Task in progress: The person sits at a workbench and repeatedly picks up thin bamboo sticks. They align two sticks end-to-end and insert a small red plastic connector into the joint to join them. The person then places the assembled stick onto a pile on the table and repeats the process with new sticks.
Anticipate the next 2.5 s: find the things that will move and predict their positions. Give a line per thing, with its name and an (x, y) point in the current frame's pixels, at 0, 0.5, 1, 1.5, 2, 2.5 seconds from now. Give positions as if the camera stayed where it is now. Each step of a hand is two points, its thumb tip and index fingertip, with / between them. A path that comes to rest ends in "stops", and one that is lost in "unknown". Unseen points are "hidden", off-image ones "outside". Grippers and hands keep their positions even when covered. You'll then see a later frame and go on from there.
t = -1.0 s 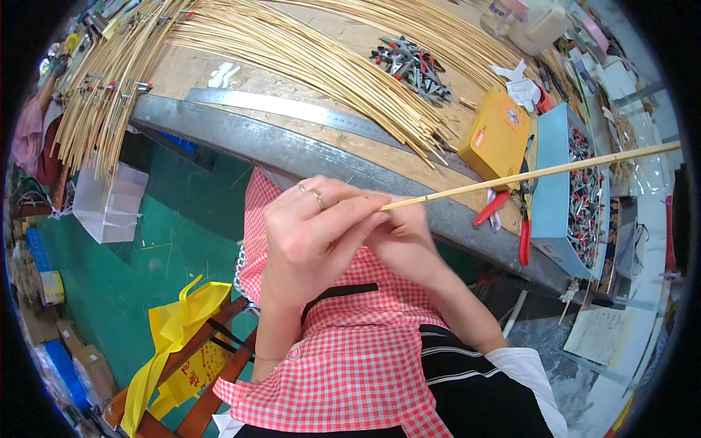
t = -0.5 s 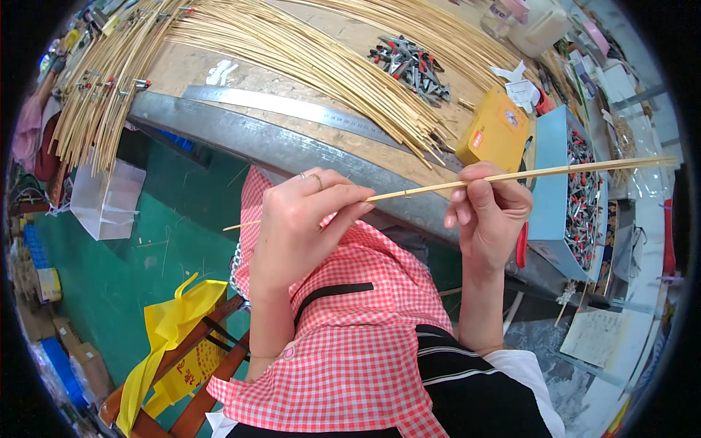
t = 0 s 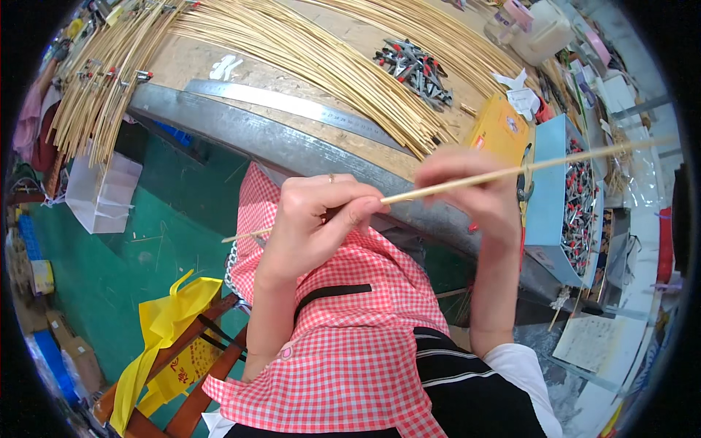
pair of thin bamboo sticks: (440, 188) (430, 147) (431, 161) (432, 166) (432, 188) (432, 181)
small metal spring clip: hidden hidden (407, 189) (405, 190) (400, 212) hidden
left hand: (375, 204)/(378, 204) (355, 178)/(361, 179) (375, 183)/(375, 179) (377, 186)/(378, 179) (374, 198)/(380, 195) (373, 206)/(386, 179)
right hand: (431, 188)/(420, 177) (444, 101)/(446, 95) (412, 197)/(402, 174) (410, 200)/(400, 178) (448, 182)/(440, 164) (372, 206)/(361, 202)

